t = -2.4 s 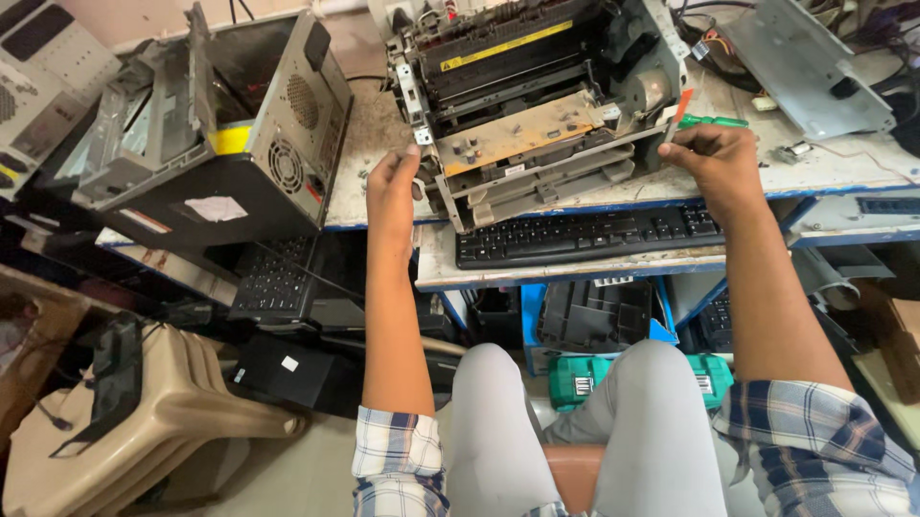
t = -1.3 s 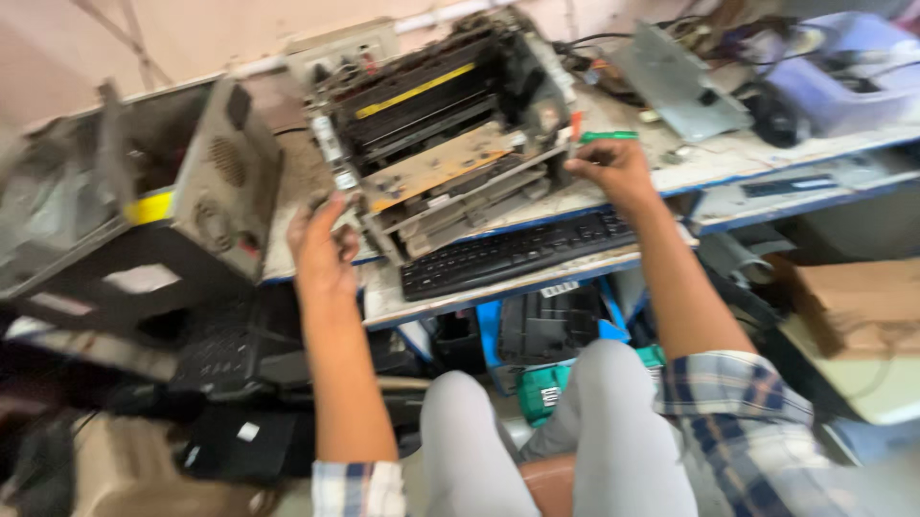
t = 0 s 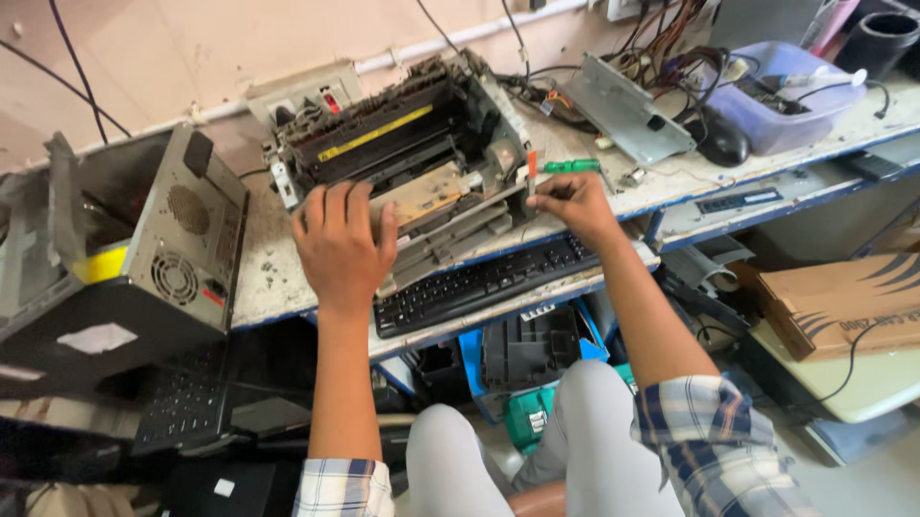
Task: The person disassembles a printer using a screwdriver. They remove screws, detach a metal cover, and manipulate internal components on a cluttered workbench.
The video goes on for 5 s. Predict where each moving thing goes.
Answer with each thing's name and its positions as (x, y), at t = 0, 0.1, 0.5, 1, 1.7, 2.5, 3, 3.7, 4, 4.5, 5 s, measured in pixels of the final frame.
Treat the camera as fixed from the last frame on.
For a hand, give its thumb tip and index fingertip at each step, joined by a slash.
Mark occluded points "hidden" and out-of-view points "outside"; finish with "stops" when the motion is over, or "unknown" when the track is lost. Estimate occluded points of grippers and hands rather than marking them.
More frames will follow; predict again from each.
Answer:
open printer chassis: (405, 169) (403, 168) (399, 163) (384, 162) (393, 168) stops
rusty metal plate assembly: (413, 198) (413, 198) (413, 198) (371, 205) (377, 211) (373, 210) (385, 204) stops
left hand: (392, 205)/(370, 189) (385, 203)/(362, 188) (379, 196)/(352, 177) (448, 216)/(415, 167) (456, 210)/(423, 174) (455, 208)/(423, 168) (281, 233)/(253, 217) (286, 227)/(269, 202) (279, 229)/(258, 205) (391, 222)/(361, 176) (420, 224)/(390, 176)
right hand: (529, 203)/(533, 200) (527, 213)/(532, 208) (513, 240)/(526, 237) (517, 208)/(528, 199) (544, 186)/(527, 175) (541, 183)/(529, 172) (554, 187)/(544, 169) (546, 191)/(547, 163) (545, 188)/(543, 164) (546, 188)/(539, 168) (543, 185)/(536, 171)

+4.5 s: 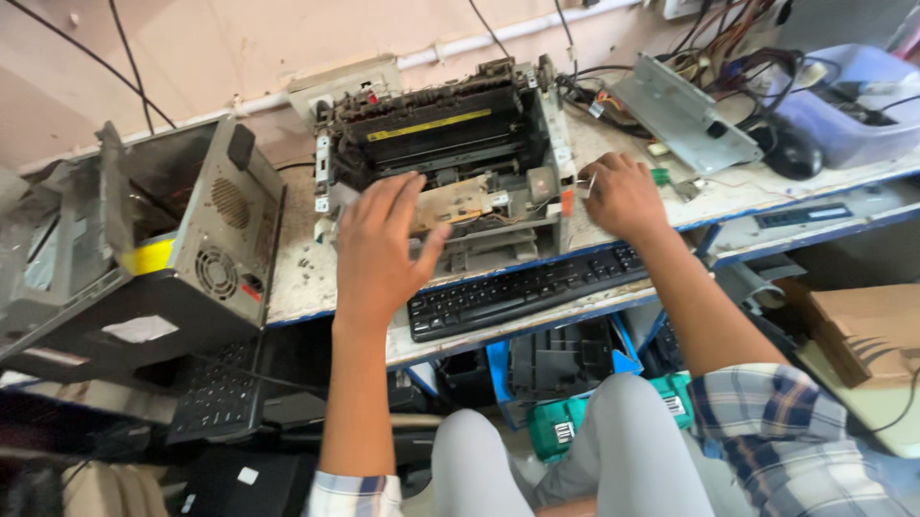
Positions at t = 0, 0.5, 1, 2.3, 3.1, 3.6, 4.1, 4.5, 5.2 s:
left hand: (434, 230)/(407, 182) (463, 233)/(434, 182) (463, 225)/(436, 180) (459, 227)/(445, 193) (461, 234)/(445, 189) (457, 235)/(444, 191) (456, 241)/(442, 188) (426, 258)/(409, 207) (418, 218)/(417, 211)
right hand: (590, 199)/(583, 178) (588, 196)/(581, 180) (587, 196)/(580, 180) (483, 207)/(484, 201) (481, 220)/(489, 214) (476, 213)/(484, 205) (478, 211)/(482, 201) (518, 182)/(523, 169) (530, 204)/(539, 175)

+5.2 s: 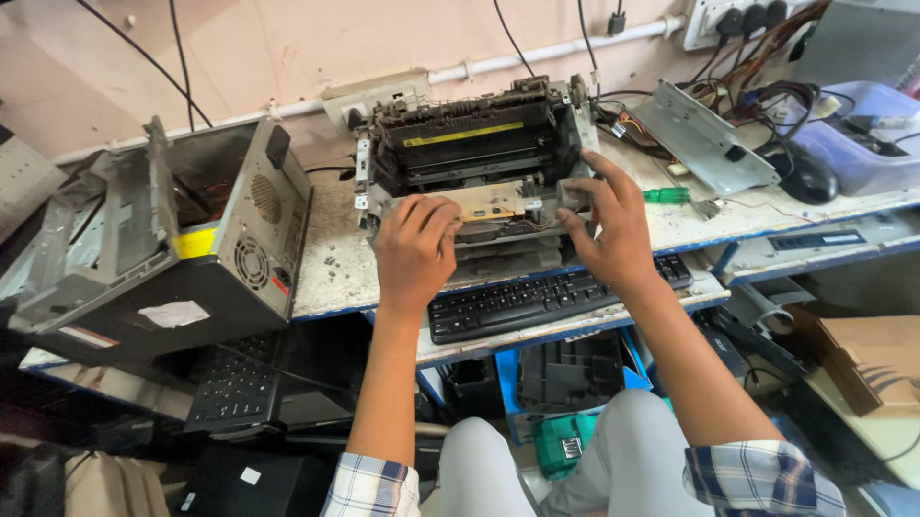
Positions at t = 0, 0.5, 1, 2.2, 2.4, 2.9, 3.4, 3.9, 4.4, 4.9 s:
left hand: (455, 223)/(456, 215) (483, 224)/(484, 211) (484, 220)/(478, 192) (496, 227)/(484, 195) (494, 226)/(480, 192) (490, 224)/(475, 189) (489, 223)/(475, 189) (487, 223)/(472, 189) (487, 221)/(472, 186) (492, 226)/(472, 179)
right hand: (562, 215)/(573, 188) (561, 226)/(570, 196) (516, 233)/(514, 214) (515, 220)/(515, 203) (541, 211)/(540, 198) (553, 235)/(552, 217) (546, 230)/(547, 216) (536, 237)/(528, 222) (536, 236)/(543, 200) (533, 215)/(529, 195)

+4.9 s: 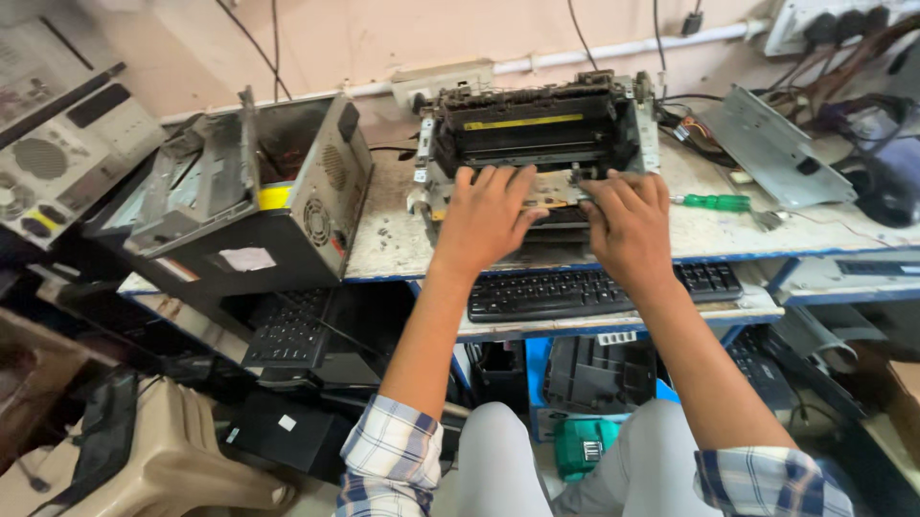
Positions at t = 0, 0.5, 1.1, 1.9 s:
left hand: (543, 214)/(530, 166) (543, 212)/(541, 162) (540, 210)/(544, 193) (537, 219)/(542, 210)

